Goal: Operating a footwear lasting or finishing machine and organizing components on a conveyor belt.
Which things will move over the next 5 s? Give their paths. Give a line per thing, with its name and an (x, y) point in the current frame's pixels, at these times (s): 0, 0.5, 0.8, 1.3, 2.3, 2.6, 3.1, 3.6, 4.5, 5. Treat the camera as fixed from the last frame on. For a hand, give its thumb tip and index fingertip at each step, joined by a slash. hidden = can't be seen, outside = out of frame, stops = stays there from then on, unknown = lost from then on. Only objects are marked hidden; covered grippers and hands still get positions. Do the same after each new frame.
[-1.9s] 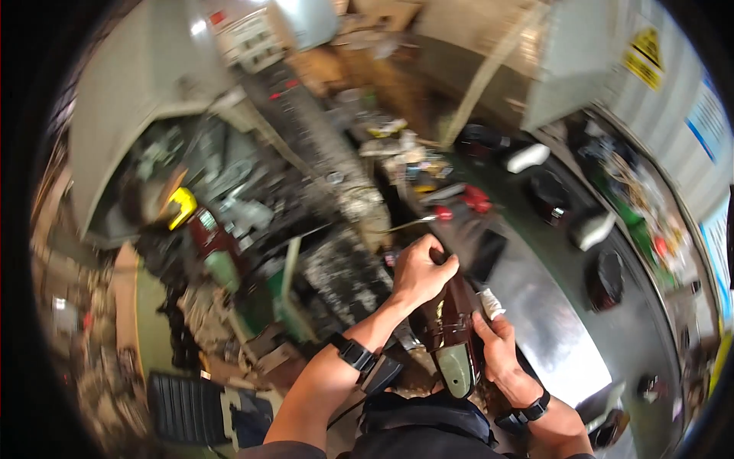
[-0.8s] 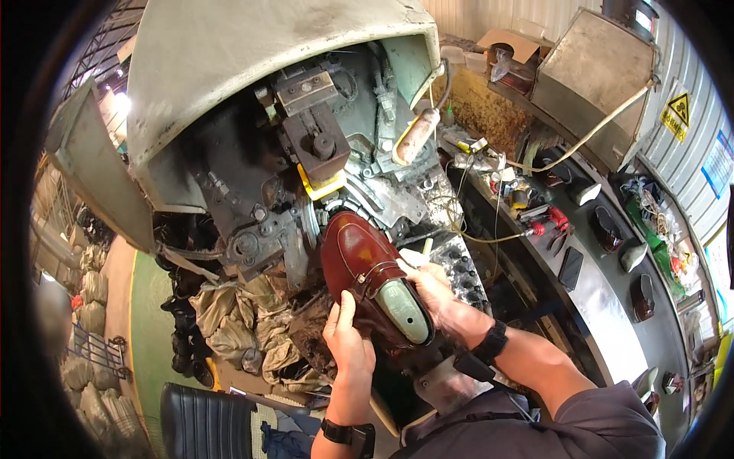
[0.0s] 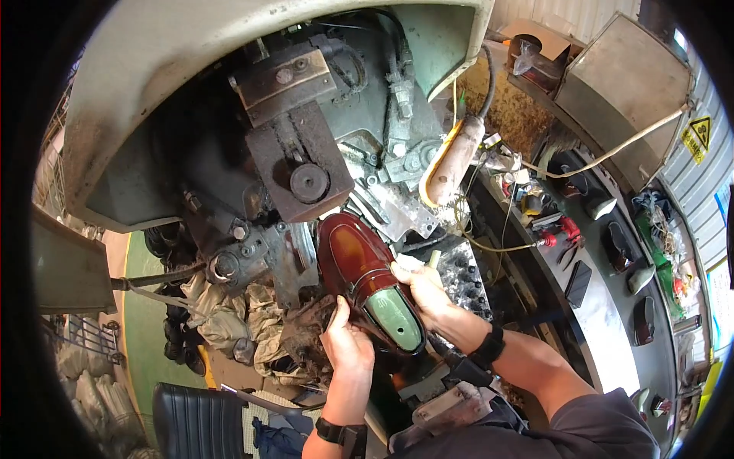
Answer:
burgundy loafer on green last: hidden hidden hidden hidden (374, 414) (358, 440) (605, 356) (660, 391) (655, 419) (655, 419)
burgundy loafer on green last: (367, 281) (367, 278) (367, 280) (371, 284) (379, 299) stops
burgundy leather shoe upper: (635, 428) (635, 428) (635, 428) (635, 428) (635, 428) (635, 428) (635, 428) (635, 428) (665, 399) (676, 354)
pale green shoe last: (634, 406) (634, 406) (634, 406) (634, 406) (634, 406) (634, 406) (634, 406) (634, 406) (624, 372) (688, 360)
left hand: (340, 298)/(347, 288) (344, 296)/(353, 286) (338, 296)/(350, 287) (341, 295)/(357, 285) (361, 417)/(345, 398) (232, 390)/(256, 368) (538, 303)/(539, 289) (617, 383)/(612, 379) (629, 364)/(624, 351) (684, 334)/(679, 345)
right hand: (393, 264)/(386, 260) (392, 264)/(387, 260) (390, 265)/(386, 258) (394, 264)/(388, 261) (457, 352)/(457, 322) outside/(407, 412) (615, 379)/(623, 339) (663, 399)/(655, 402) (663, 415)/(663, 409) (678, 369)/(677, 357)

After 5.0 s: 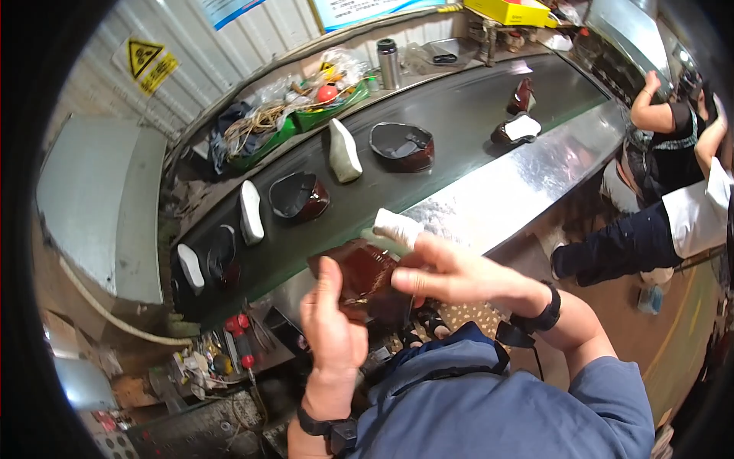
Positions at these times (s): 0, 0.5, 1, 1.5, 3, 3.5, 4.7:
burgundy leather shoe upper: (361, 281) (324, 309) (399, 271) (389, 251) outside outside outside
pale green shoe last: (384, 247) (386, 247) (386, 247) (414, 267) outside outside outside
left hand: (320, 261)/(350, 250) (287, 273)/(313, 280) (362, 245)/(374, 243) (350, 229)/(351, 236) outside outside outside
right hand: (396, 279)/(378, 246) (358, 324)/(353, 280) (453, 318)/(441, 301) (419, 294)/(419, 249) outside outside outside

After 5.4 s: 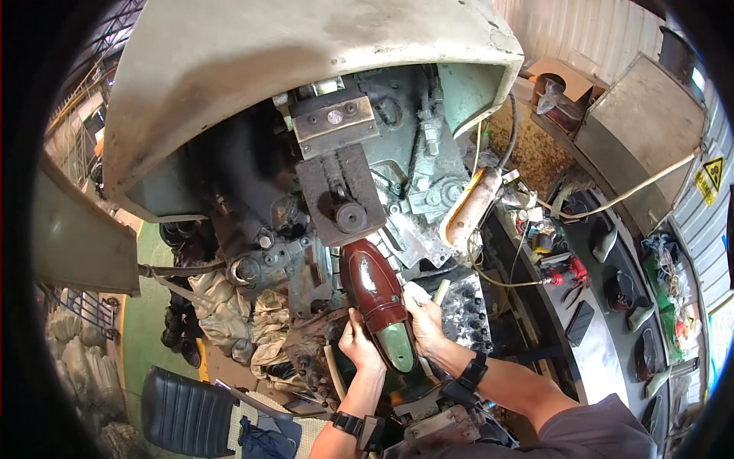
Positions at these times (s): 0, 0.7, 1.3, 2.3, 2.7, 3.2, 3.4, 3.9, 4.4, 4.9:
burgundy loafer on green last: hidden (395, 370) hidden (501, 448) (618, 440) hidden hidden hidden hidden hidden
pale green shoe last: (395, 343) (403, 330) stops
burgundy leather shoe upper: (654, 415) (654, 415) (654, 415) (654, 415) (654, 415) (658, 429) (660, 415) (650, 437) (641, 428) (628, 438)
pale green shoe last: (656, 383) (656, 383) (656, 383) (656, 383) (656, 383) (656, 383) (681, 395) (654, 420) (647, 420) (640, 419)
left hand: (350, 311)/(364, 307) (395, 370)/(381, 362) (416, 408)/(410, 397) (422, 383)/(441, 366) (578, 390)/(578, 385) (581, 387)/(577, 383) (579, 383)/(576, 379) (599, 394)/(592, 392) (602, 392)/(600, 391) (599, 384)/(600, 365)
right hand: (405, 293)/(401, 289) (421, 307)/(419, 298) (452, 304)/(450, 292) (489, 454)/(513, 410) (628, 454)/(624, 450) (645, 435)/(648, 435) (656, 395)/(657, 403) (619, 440)/(628, 437) (634, 433)/(632, 437) (609, 441)/(616, 438)

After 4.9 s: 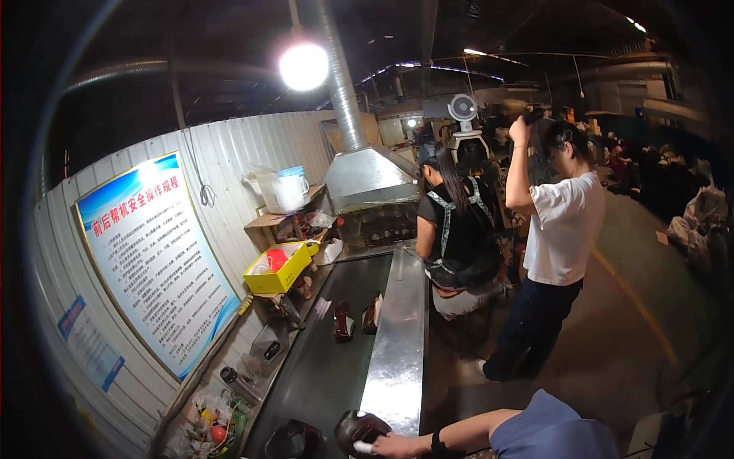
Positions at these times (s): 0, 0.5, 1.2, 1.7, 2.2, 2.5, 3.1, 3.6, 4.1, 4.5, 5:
burgundy leather shoe upper: (361, 434) outside outside outside outside outside outside hidden hidden hidden hidden
right hand: (383, 449)/(371, 442) outside outside outside outside outside outside unknown

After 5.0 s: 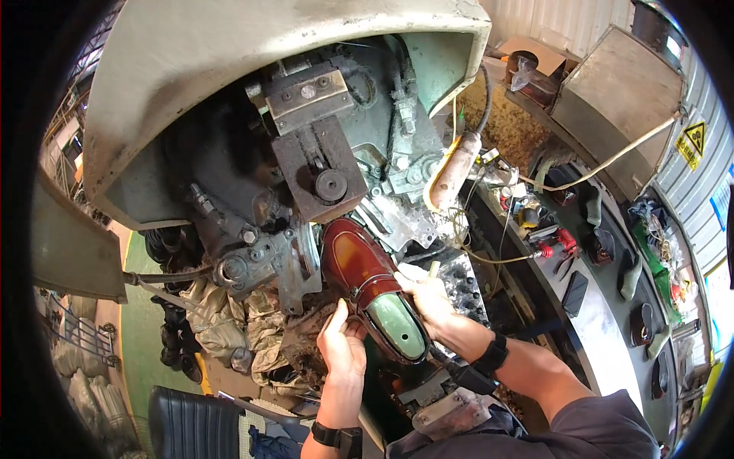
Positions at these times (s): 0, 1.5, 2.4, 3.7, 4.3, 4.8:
pale green shoe last: (397, 325) (402, 332) (417, 331) (398, 332) (402, 332) (404, 318)
left hand: (339, 303)/(346, 301) (344, 303)/(360, 292) (356, 307)/(365, 313) (341, 306)/(354, 300) (341, 301)/(356, 293) (357, 299)/(374, 287)
right hand: (396, 276)/(392, 269) (398, 279)/(394, 275) (405, 285)/(405, 278) (395, 276)/(391, 270) (397, 275)/(391, 276) (412, 281)/(388, 291)

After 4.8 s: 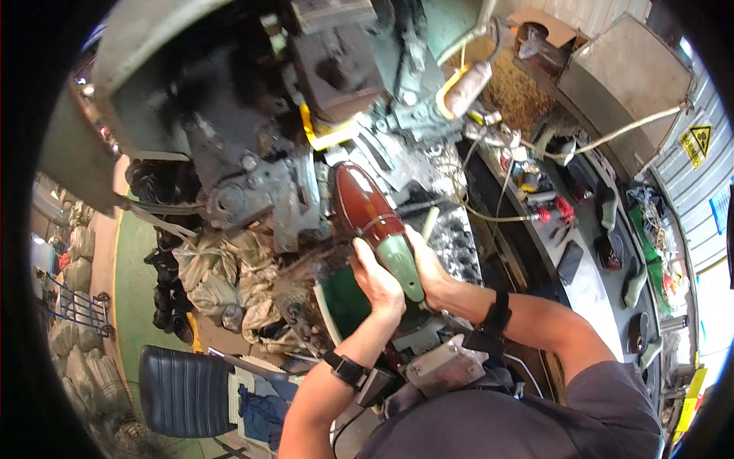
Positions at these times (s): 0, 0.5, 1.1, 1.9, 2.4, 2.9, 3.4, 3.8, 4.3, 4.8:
burgundy leather shoe upper: hidden hidden (354, 396) (578, 395) (654, 359) (659, 349) (615, 438) (627, 450) stops
pale green shoe last: hidden hidden hidden (575, 378) (665, 336) (667, 331) (615, 433) (629, 449) stops
burgundy leather shoe upper: (367, 210) (377, 217) (375, 229) (375, 229) (375, 229) hidden hidden hidden hidden hidden
burgundy leather shoe upper: (645, 388) (645, 388) (645, 388) (645, 388) (645, 388) (645, 388) (645, 388) (644, 396) (639, 395) (615, 380)
pale green shoe last: (649, 353) (649, 353) (649, 353) (649, 353) (649, 353) (649, 353) (649, 353) (649, 353) (642, 377) (606, 357)
left hand: (352, 241)/(370, 231) (389, 284)/(384, 288) (357, 372)/(347, 354) (515, 253)/(540, 261) (621, 309)/(621, 315) (640, 313)/(629, 318) (607, 351)/(601, 349) (579, 333)/(577, 326) (590, 346)/(587, 342) (610, 364)/(607, 359)
right hand: (410, 226)/(384, 237) (418, 230)/(394, 242) (445, 273)/(441, 244) (568, 457)/(632, 354) (656, 379)/(675, 337) (659, 367)/(672, 336) (618, 449)/(612, 452) (639, 405)/(644, 404) (630, 388)/(638, 389) (622, 405)/(615, 408)

